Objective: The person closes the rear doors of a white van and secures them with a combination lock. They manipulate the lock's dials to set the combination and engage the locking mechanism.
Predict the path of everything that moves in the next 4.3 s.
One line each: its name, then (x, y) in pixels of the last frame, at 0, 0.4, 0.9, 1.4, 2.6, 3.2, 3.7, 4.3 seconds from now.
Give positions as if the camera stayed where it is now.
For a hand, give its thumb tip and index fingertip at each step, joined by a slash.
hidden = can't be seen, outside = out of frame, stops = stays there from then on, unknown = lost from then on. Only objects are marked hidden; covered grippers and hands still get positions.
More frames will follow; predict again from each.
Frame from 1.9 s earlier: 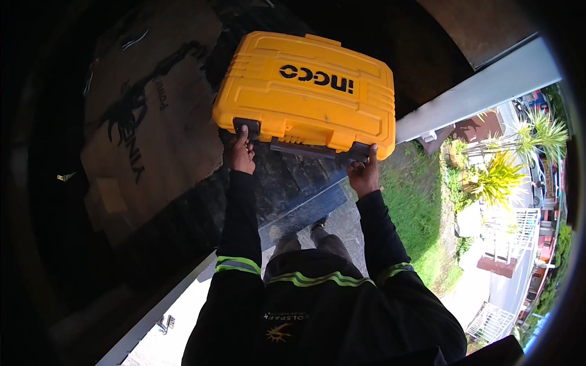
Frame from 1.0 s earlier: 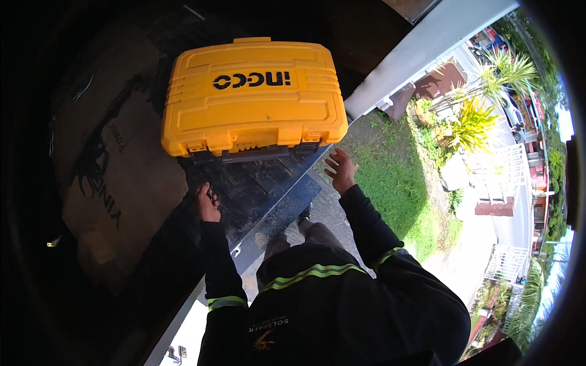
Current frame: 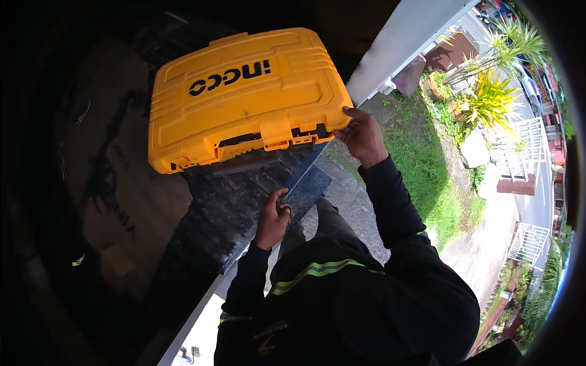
large yellow INGCO tool case: (247, 102) (246, 87) (250, 74) (256, 66) (271, 40) (273, 56) (232, 77) (167, 148)
small bunch of metal keys: (285, 209) (289, 181) (319, 139) (304, 109) hidden hidden hidden hidden
left hand: (288, 209)/(289, 193) (291, 182)/(295, 173) (310, 136)/(309, 134) (302, 109)/(300, 108) (291, 76)/(283, 71) (258, 136)/(258, 129) (293, 142)/(302, 131) (284, 290)/(275, 288)
right hand: (347, 108)/(338, 110) (365, 55)/(343, 51) (364, 18)/(337, 14) (363, 17)/(336, 16) (348, 13)/(324, 15) (340, 83)/(325, 91) (352, 105)/(325, 106) (312, 153)/(311, 158)

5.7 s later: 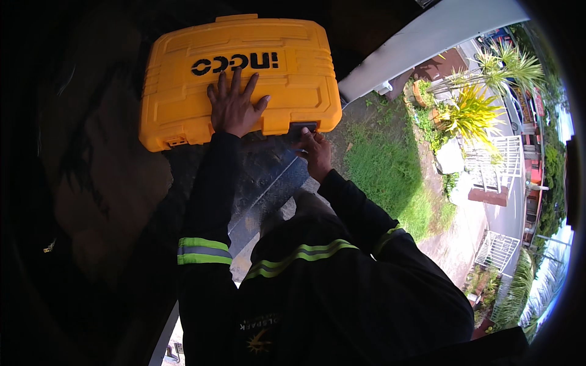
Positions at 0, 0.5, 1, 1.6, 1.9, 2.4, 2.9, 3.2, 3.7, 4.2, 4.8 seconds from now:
large yellow INGCO tool case: (240, 82) (254, 79) (250, 81) (254, 81) (255, 79) (200, 102) (209, 101) (201, 100) (199, 98) (198, 98) (198, 103)
left hand: (265, 96)/(254, 73) (259, 98)/(247, 76) (293, 135)/(281, 89) (287, 130)/(282, 90) (288, 129)/(282, 90) (208, 163)/(198, 161) (186, 144)/(184, 142) (186, 139)/(182, 141) (190, 134)/(186, 143) (194, 134)/(154, 146) (197, 139)/(150, 134)
right hand: (304, 130)/(304, 137) (289, 133)/(298, 135) (294, 134)/(295, 133) (290, 133)/(299, 133) (289, 139)/(297, 138) (251, 110)/(245, 81) (218, 101)/(206, 77) (217, 102)/(206, 78) unknown

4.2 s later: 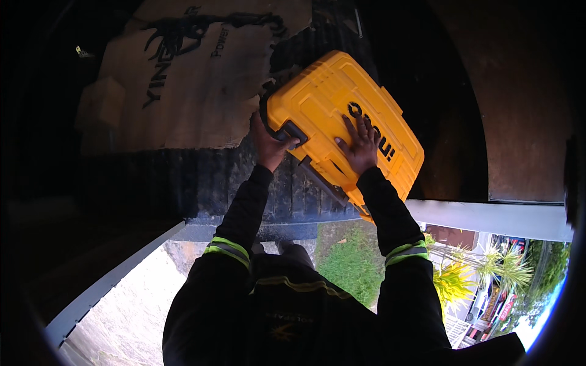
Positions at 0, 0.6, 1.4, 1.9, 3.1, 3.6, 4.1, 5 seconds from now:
large yellow INGCO tool case: (345, 131) (345, 135) (352, 130) (353, 136) (376, 218) (302, 320) (255, 342) (256, 306)
left hand: (299, 140)/(261, 110) (298, 146)/(274, 101) (312, 172)/(304, 169) (312, 162)/(310, 162) (355, 250)/(351, 265) (294, 346)/(299, 351) (257, 344)/(262, 346) (270, 314)/(270, 314)
right hand: (337, 140)/(346, 117) (337, 142)/(346, 121) (335, 138)/(344, 117) (391, 172)/(405, 169) (430, 214)/(418, 207) (401, 260)/(382, 260) (292, 283)/(289, 277) (321, 296)/(318, 289)

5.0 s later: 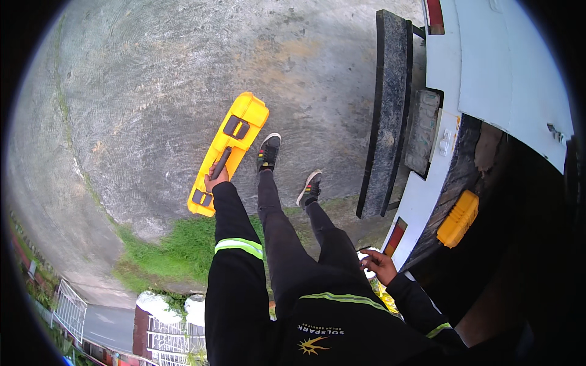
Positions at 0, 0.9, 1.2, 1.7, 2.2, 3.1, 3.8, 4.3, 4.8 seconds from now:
large yellow INGCO tool case: (229, 154) (241, 149) stops
small yellow INGCO tool case: (458, 219) (458, 219) (458, 219) (458, 219) (455, 217) (454, 219) (459, 225) (469, 249) (506, 268)
left hand: (205, 176)/(208, 176) (227, 165)/(232, 173) (250, 163)/(247, 162) (328, 128)/(322, 124) (473, 186)/(472, 177) (470, 196)/(463, 194) (475, 204)/(472, 204) (482, 262)/(481, 259) (496, 267)/(493, 265)
right hand: (364, 263)/(361, 254) (342, 260)/(339, 251) (351, 252)/(351, 243) (414, 234)/(409, 232) (440, 230)/(428, 224) (445, 231)/(438, 230) (431, 239)/(429, 242) (433, 256)/(435, 248) (425, 236)/(416, 231)

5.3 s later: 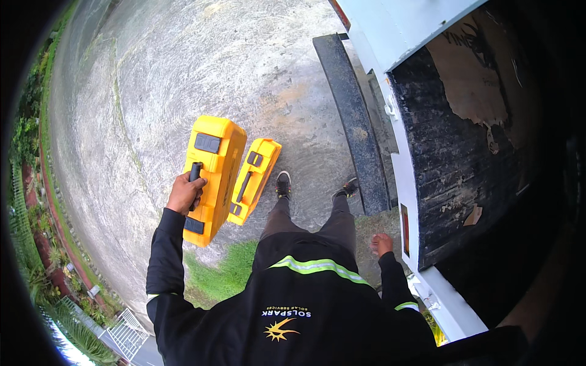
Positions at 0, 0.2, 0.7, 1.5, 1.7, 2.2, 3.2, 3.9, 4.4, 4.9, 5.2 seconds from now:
small yellow INGCO tool case: (211, 179) (191, 180) (217, 175) (234, 174) (231, 173) (226, 176) stops
left hand: (205, 180)/(202, 182) (196, 183)/(195, 183) (223, 182)/(221, 181) (240, 178)/(241, 178) (237, 177)/(237, 176) (233, 195)/(230, 191) (304, 213)/(306, 205) (347, 221)/(346, 216) (372, 244)/(373, 238) (412, 268)/(410, 262) (420, 272)/(418, 266)
right hand: (372, 236)/(373, 235) (358, 254)/(360, 252) (349, 252)/(352, 247) (327, 257)/(333, 252) (324, 257)/(329, 253) (263, 228)/(266, 220) outside (273, 307)/(268, 307) (401, 309)/(399, 308) (487, 303)/(483, 298) (502, 302)/(503, 293)

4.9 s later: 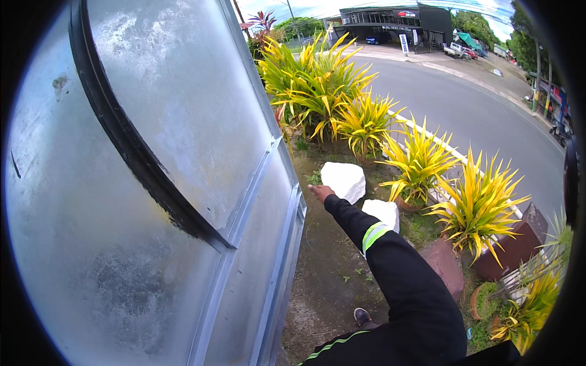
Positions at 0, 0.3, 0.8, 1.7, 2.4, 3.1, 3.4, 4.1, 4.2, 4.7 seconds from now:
white van rear door: (151, 183) (151, 183) (145, 186) (234, 242) outside hidden hidden hidden hidden hidden
left hand: (294, 337)/(292, 337) (293, 330)/(291, 331) (293, 337)/(291, 338) outside outside outside unknown
right hand: (307, 185)/(311, 190) (298, 149)/(295, 153) (280, 146)/(273, 157) (402, 136)/(401, 133) (508, 199)/(500, 191) unknown

